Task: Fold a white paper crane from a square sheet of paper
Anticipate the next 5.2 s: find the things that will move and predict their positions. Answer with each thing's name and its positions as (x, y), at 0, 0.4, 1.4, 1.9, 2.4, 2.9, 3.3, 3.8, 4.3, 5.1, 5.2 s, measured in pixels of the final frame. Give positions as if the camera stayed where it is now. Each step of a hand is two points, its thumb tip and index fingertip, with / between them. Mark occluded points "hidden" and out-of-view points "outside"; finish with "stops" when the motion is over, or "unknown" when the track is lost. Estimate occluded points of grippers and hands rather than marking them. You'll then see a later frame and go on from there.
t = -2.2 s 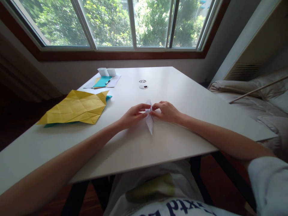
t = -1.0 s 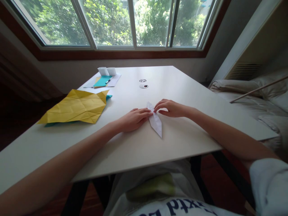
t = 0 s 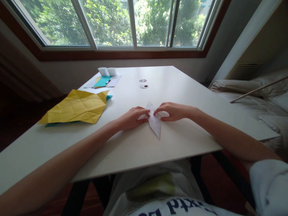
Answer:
white folded paper crane: (153, 120) (154, 119) (151, 108) (151, 108) (150, 109) (149, 109) (149, 109) (150, 110) (150, 109) (149, 99) (149, 99)
left hand: (149, 120)/(151, 118) (149, 121)/(152, 117) (148, 113)/(148, 105) (149, 114)/(150, 113) (146, 118)/(153, 118) (148, 119)/(151, 118) (146, 121)/(151, 119) (143, 118)/(150, 119) (148, 112)/(147, 110) (145, 109)/(141, 100) (146, 108)/(143, 103)
right hand: (162, 119)/(154, 116) (162, 118)/(154, 117) (155, 110)/(154, 108) (155, 112)/(152, 105) (153, 112)/(153, 113) (153, 113)/(153, 113) (154, 113)/(152, 112) (154, 114)/(153, 107) (154, 114)/(153, 108) (151, 108)/(151, 107) (151, 108)/(152, 108)

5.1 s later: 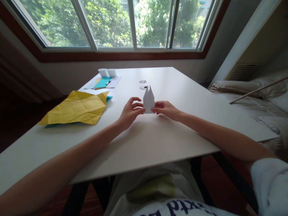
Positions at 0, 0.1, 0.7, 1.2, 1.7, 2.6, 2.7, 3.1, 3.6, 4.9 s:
white folded paper crane: (149, 101) (149, 101) (147, 100) (147, 101) (146, 101) (149, 101) (149, 102) (149, 102) (147, 102) (149, 108)
left hand: (145, 110)/(141, 102) (146, 110)/(143, 105) (149, 107)/(146, 107) (148, 109)/(146, 107) (146, 108)/(145, 107) (147, 106)/(146, 108) (146, 105)/(145, 107) (147, 106)/(147, 108) (152, 112)/(149, 107) (149, 109)/(146, 112)
right hand: (151, 110)/(151, 108) (151, 109)/(152, 109) (152, 111)/(148, 108) (152, 113)/(150, 107) (152, 110)/(150, 108) (152, 112)/(152, 107) (151, 112)/(152, 107) (151, 114)/(153, 99) (151, 112)/(152, 107) (151, 111)/(152, 110)

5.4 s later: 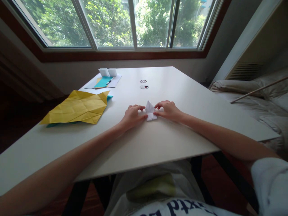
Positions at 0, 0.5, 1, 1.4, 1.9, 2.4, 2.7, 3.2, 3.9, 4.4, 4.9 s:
white folded paper crane: (150, 112) (151, 113) (151, 113) (151, 115) (151, 117) (151, 116) (151, 115) (149, 118) (148, 108) (150, 105) (152, 118)
left hand: (147, 115)/(146, 109) (147, 115)/(146, 111) (147, 116)/(146, 113) (147, 117)/(149, 116) (152, 119)/(149, 118) (153, 122)/(149, 118) (154, 122)/(148, 120) (148, 113)/(147, 113) (148, 112)/(145, 101) (148, 109)/(147, 106) (148, 117)/(151, 116)
right hand: (154, 113)/(155, 109) (154, 116)/(154, 108) (155, 116)/(155, 113) (156, 116)/(155, 117) (155, 118)/(154, 118) (154, 119)/(155, 118) (154, 119)/(156, 118) (152, 120)/(153, 116) (151, 114)/(155, 104) (153, 109)/(155, 106) (156, 114)/(154, 114)

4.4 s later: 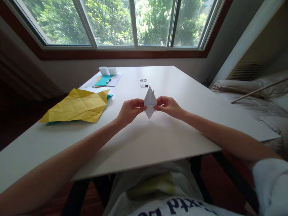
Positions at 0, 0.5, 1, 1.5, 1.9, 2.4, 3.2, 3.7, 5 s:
white folded paper crane: (150, 104) (153, 117) (150, 118) (151, 114) (151, 113) (151, 114) (151, 115) (147, 108) (151, 105)
left hand: (149, 108)/(147, 104) (148, 116)/(152, 115) (146, 120)/(149, 118) (147, 114)/(147, 116) (147, 113)/(146, 106) (147, 114)/(148, 114) (145, 117)/(149, 118) (142, 116)/(147, 109) (146, 111)/(148, 103)
right hand: (154, 108)/(155, 105) (156, 113)/(154, 113) (156, 123)/(154, 118) (154, 112)/(156, 116) (152, 112)/(155, 114) (151, 114)/(155, 112) (154, 112)/(155, 112) (157, 111)/(152, 106) (154, 103)/(154, 104)

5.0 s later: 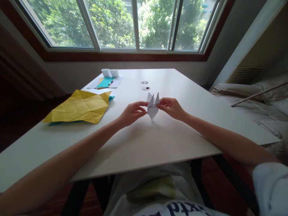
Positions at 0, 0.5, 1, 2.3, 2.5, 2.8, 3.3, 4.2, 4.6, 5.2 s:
white folded paper crane: (153, 107) (152, 112) (153, 114) (154, 115) (154, 115) (154, 114) (153, 115) (152, 115) (151, 116) (150, 119)
left hand: (148, 113)/(151, 105) (150, 116)/(150, 108) (149, 114)/(151, 106) (152, 113)/(150, 113) (150, 112)/(149, 112) (148, 113)/(146, 113) (150, 112)/(148, 113) (149, 112)/(146, 114) (152, 112)/(150, 111) (154, 111)/(152, 110)
right hand: (156, 105)/(156, 106) (155, 110)/(154, 110) (156, 111)/(155, 113) (155, 112)/(156, 114) (156, 112)/(156, 113) (156, 112)/(157, 113) (155, 112)/(154, 109) (158, 109)/(159, 109) (161, 104)/(154, 95) (158, 108)/(152, 104)

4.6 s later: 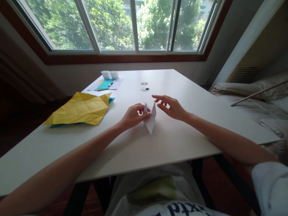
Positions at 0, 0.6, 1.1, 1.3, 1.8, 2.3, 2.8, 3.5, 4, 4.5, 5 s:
right hand: (160, 105)/(152, 97) (157, 109)/(151, 105) (157, 110)/(155, 109) (157, 110)/(155, 109) (157, 110)/(158, 110) (156, 109)/(156, 109) stops

